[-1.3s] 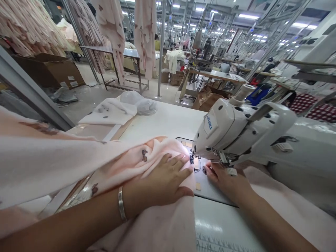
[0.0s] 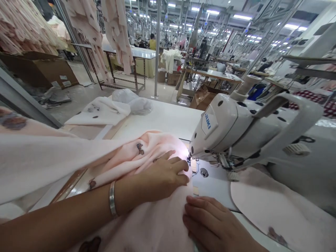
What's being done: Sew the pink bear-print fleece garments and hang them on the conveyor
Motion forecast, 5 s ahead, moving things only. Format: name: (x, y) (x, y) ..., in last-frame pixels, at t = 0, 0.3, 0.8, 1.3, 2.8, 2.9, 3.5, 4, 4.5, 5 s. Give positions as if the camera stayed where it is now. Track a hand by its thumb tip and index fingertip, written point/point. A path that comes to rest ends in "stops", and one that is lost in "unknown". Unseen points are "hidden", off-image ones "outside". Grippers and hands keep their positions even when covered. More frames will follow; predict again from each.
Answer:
pink bear-print fleece garment: (139, 161) (141, 159) (137, 153) (137, 151) (142, 143) (142, 143) (144, 149) (143, 150) (144, 142) (145, 143)
left hand: (180, 178)/(188, 182) (187, 175)/(186, 177) (184, 159)/(183, 163) (183, 154)/(188, 149) (181, 169)/(176, 174) (185, 170)/(179, 176) (176, 191)/(177, 192) (177, 189)/(180, 183) (185, 174)/(189, 156) (186, 175)/(182, 179)
right hand: (193, 225)/(183, 219) (195, 214)/(185, 211) (195, 195)/(185, 187) (190, 205)/(184, 189) (186, 187)/(181, 186) (187, 195)/(180, 193) (187, 192)/(184, 194) (185, 194)/(184, 199) (194, 181)/(189, 182) (195, 186)/(187, 183)

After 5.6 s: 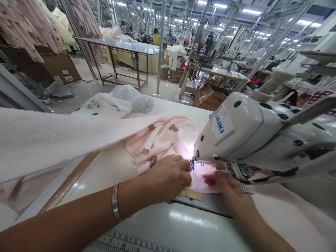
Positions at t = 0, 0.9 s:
left hand: (189, 180)/(185, 186) (183, 178)/(182, 179)
right hand: (211, 177)/(201, 179) (213, 174)/(205, 170)

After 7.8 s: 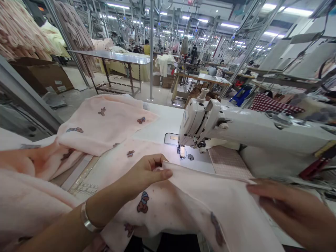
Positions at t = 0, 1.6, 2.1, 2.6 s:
pink bear-print fleece garment: (123, 165) (129, 158) (130, 161) (133, 161)
small rounded pink fleece piece: (226, 206) (173, 185) (177, 198) (176, 193)
left hand: (174, 173)/(166, 172) (181, 169)/(181, 156) (182, 179)/(181, 170) (176, 184)/(179, 171)

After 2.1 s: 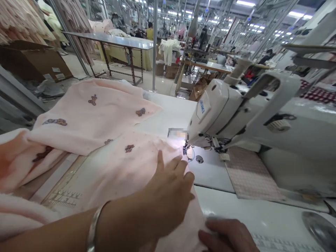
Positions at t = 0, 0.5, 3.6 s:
pink bear-print fleece garment: (123, 165) (127, 165) (118, 251)
left hand: (191, 192)/(189, 177) (183, 198)/(186, 179) (132, 217)/(139, 190)

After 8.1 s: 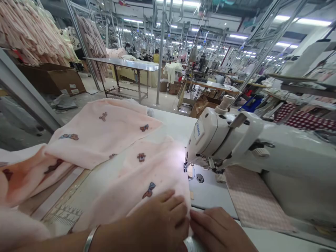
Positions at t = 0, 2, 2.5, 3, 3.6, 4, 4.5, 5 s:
pink bear-print fleece garment: (129, 175) (108, 192) (31, 171) (89, 220) (125, 165) (123, 171) (124, 168) (122, 170)
left hand: (192, 240)/(185, 224) (177, 176)/(172, 176) unknown

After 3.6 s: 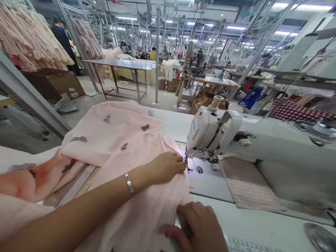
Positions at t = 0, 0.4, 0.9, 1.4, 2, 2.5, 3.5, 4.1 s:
pink bear-print fleece garment: (131, 161) (130, 166) (131, 163) (129, 165) (135, 158) (135, 152) (132, 147) (122, 160)
left hand: (183, 170)/(182, 172) (176, 176)/(175, 179) (182, 178)/(179, 178) (182, 185)/(186, 174) (183, 181)/(186, 174) (185, 168)/(183, 167) (183, 157)/(179, 159) (175, 170)/(172, 153)

